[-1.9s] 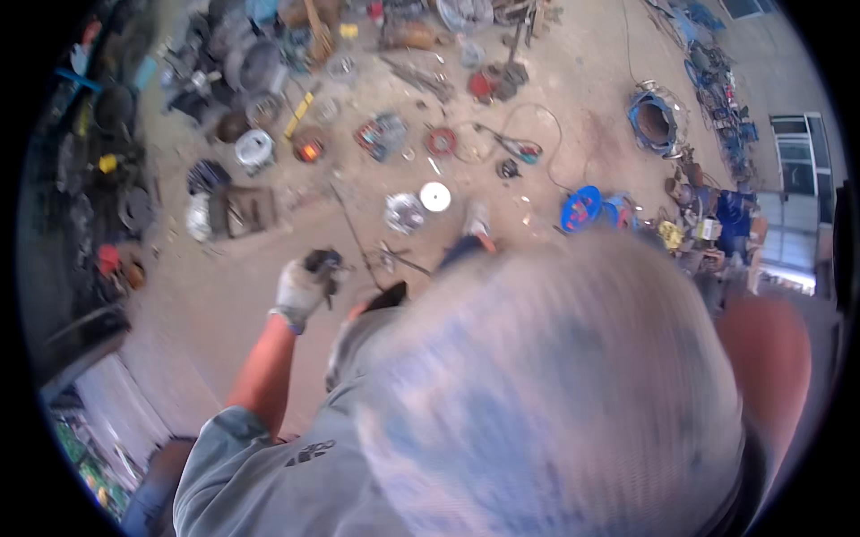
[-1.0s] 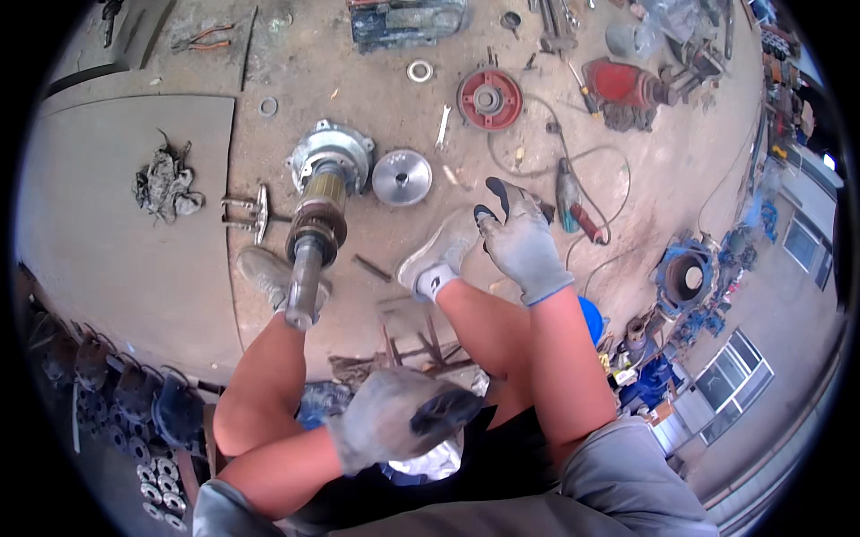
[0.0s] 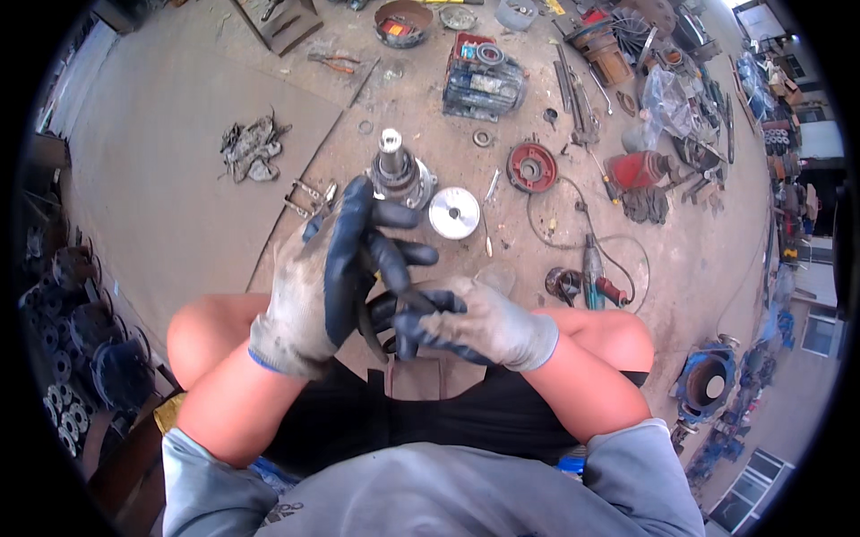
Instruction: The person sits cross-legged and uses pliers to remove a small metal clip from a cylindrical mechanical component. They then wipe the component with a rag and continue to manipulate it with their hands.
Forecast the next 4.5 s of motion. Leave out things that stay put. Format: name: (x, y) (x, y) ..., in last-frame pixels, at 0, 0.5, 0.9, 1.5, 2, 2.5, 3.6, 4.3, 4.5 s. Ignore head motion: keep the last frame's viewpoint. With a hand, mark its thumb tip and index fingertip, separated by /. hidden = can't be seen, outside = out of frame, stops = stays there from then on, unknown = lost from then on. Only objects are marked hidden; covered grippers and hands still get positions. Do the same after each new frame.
dark circlip pliers with yellow-trimmed handles: (383, 279) (491, 223) (455, 221) (428, 213) (428, 207) stops
left hand: (359, 192)/(393, 213) (408, 158)/(373, 124) (393, 150)/(394, 124) (381, 157)/(402, 122) stops
right hand: (408, 322)/(387, 319) (502, 267)/(477, 246) (479, 235)/(451, 244) (446, 221)/(427, 245) (446, 215)/(428, 238) (448, 214)/(434, 244) (448, 212)/(436, 243) (443, 215)/(422, 236) (445, 214)/(415, 232)

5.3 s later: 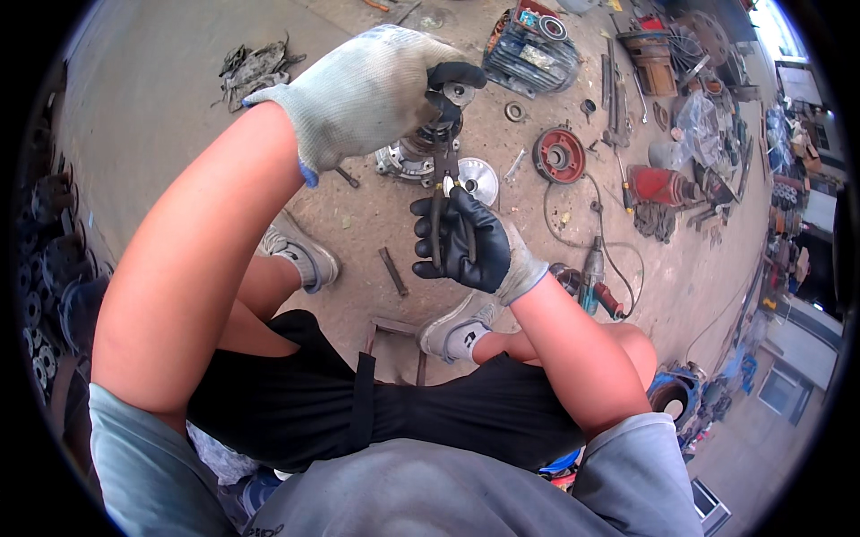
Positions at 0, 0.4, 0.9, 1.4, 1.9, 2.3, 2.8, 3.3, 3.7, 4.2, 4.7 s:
left hand: (437, 106)/(464, 80) (436, 107)/(462, 80) (432, 107)/(460, 80) (441, 110)/(467, 82) (442, 110)/(467, 81) (440, 110)/(467, 80) (434, 107)/(464, 81) (420, 124)/(435, 58) (419, 199)/(424, 185) (434, 186)/(441, 188) (428, 185)/(433, 186)

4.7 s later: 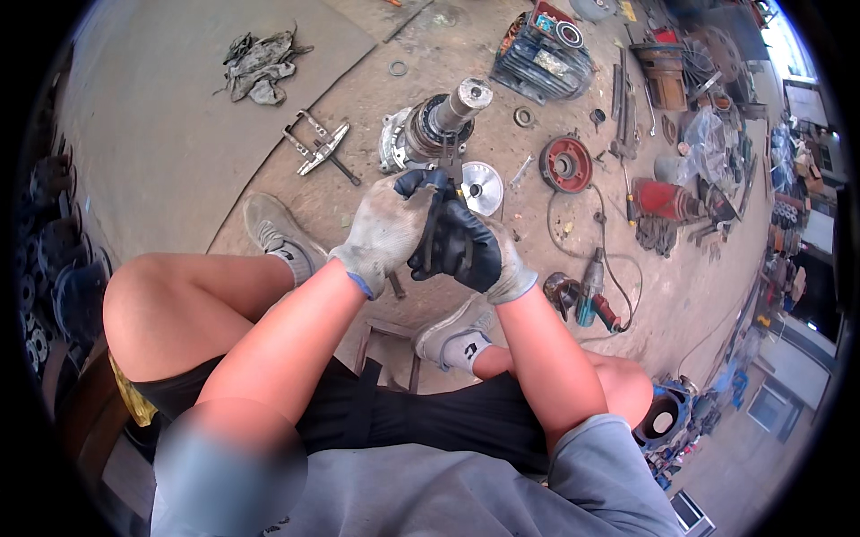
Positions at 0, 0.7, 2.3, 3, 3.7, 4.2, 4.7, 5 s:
left hand: (435, 190)/(440, 191) (438, 191)/(439, 191) (432, 186)/(435, 183) (418, 151)/(415, 136) (423, 147)/(429, 122) (398, 179)/(439, 137) (430, 155)/(445, 121) (433, 152)/(448, 132)
right hand: (458, 201)/(425, 203) (462, 192)/(428, 196) (459, 186)/(415, 187) (457, 188)/(413, 208) (457, 181)/(416, 212) (460, 182)/(429, 218) (459, 185)/(428, 219) (462, 185)/(419, 212)

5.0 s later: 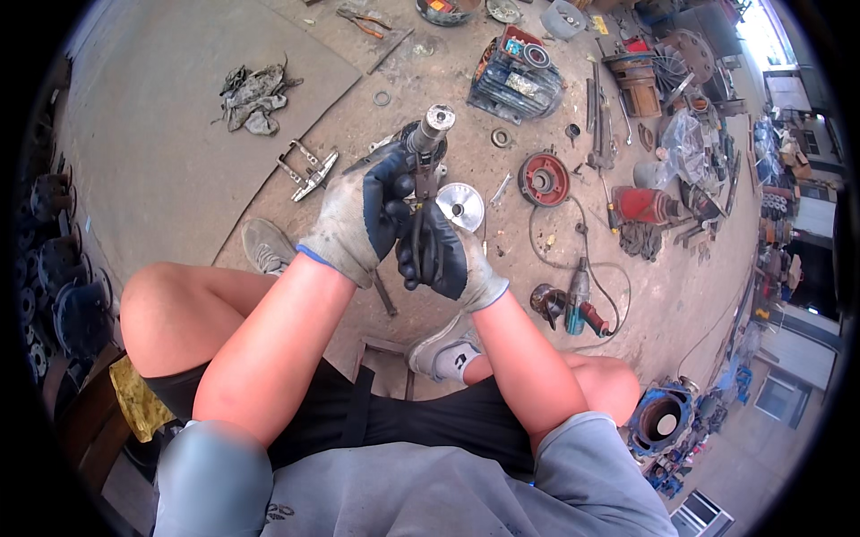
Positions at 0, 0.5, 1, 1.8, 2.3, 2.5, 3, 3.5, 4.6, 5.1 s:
dark circlip pliers with yellow-trimmed handles: (425, 201) (421, 206) (419, 206) (405, 227) (428, 288) (439, 295) stops
thin screwdriver with cream handle: (485, 244) (485, 244) (485, 244) (485, 244) (485, 244) (485, 244) (484, 248) (565, 210) (496, 159) (486, 160)
left hand: (410, 174)/(423, 156) (394, 191)/(424, 154) (409, 172)/(424, 150) (386, 186)/(409, 144) (387, 156)/(401, 141) (395, 186)/(419, 153) (371, 198)/(419, 162) (404, 127)/(400, 85) (410, 170)/(455, 96) (484, 101)/(505, 86)
right hand: (439, 203)/(402, 229) (437, 205)/(398, 228) (435, 206)/(396, 228) (414, 225)/(393, 225) (439, 286)/(456, 280) (491, 245)/(501, 240) (473, 252)/(477, 251) (564, 212)/(563, 209) (510, 179)/(518, 169) (498, 175)/(499, 165)

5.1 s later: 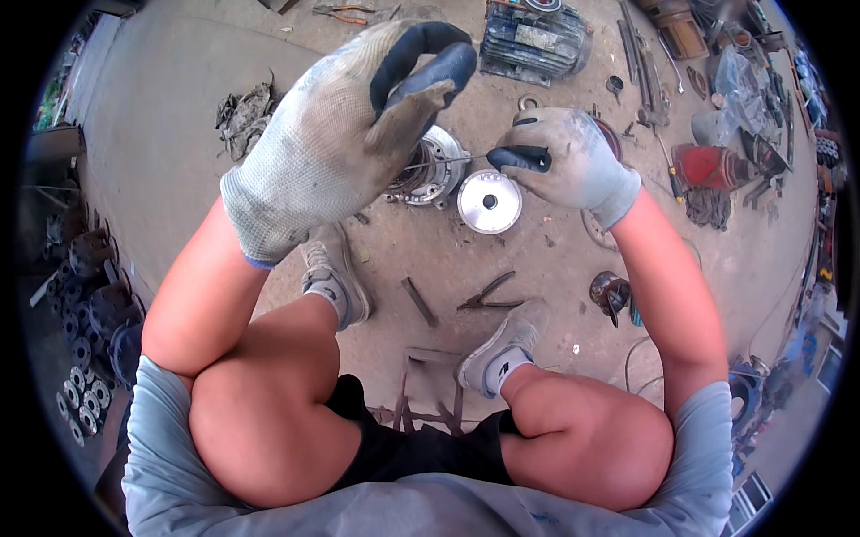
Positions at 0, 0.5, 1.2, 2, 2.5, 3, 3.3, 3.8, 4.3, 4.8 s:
thin screwdriver with cream handle: (476, 157) (466, 158) (453, 184) (445, 173) (443, 175) (540, 164) (504, 193) (477, 206) (478, 201) (500, 203)
left hand: (422, 79)/(460, 44) (416, 87)/(450, 48) (431, 81)/(455, 54) (421, 89)/(446, 56) (416, 82)/(430, 47) (326, 5)/(429, 55) (231, 38)/(366, 23) (300, 22)/(404, 52) (322, 6)/(392, 51) (350, 45)/(393, 91)
right hand: (510, 168)/(510, 153) (510, 159)/(507, 138) (498, 173)/(495, 154) (493, 167)/(502, 146) (491, 172)/(516, 159) (523, 233)/(520, 223) (480, 256)/(466, 255) (448, 266)/(431, 270) (436, 253)/(416, 258) (442, 258)/(421, 268)

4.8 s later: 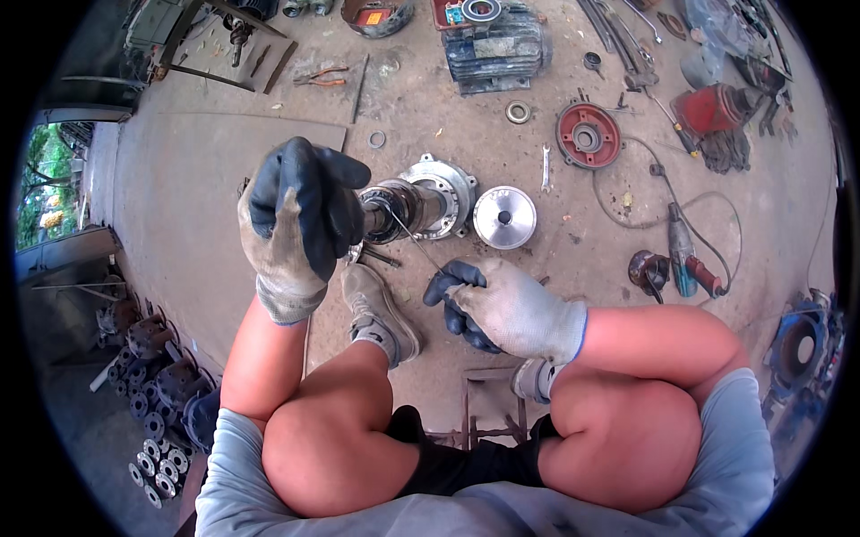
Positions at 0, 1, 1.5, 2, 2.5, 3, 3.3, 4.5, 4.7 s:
dark circlip pliers with yellow-trimmed handles: (521, 313) (521, 313) (521, 313) (521, 313) (524, 312) (524, 302) (552, 285) (444, 347) (451, 355)
thin screwdriver with cream handle: (429, 256) (424, 255) (430, 236) (563, 226) (581, 190) stops
left hand: (289, 164)/(343, 178) (295, 178)/(341, 191) (281, 172)/(342, 191) (205, 171)/(291, 129) (234, 142)/(337, 173) (267, 118)/(362, 164) (358, 139)/(368, 130) (419, 355)/(439, 328) (422, 358)/(438, 347)
right hand: (447, 292)/(431, 305) (446, 285)/(429, 297) (460, 227)/(437, 240) (563, 235)/(573, 232) (538, 306)/(530, 295) (540, 318)/(539, 314) (573, 343)/(547, 330) (448, 388)/(442, 346) (441, 373)/(426, 349)

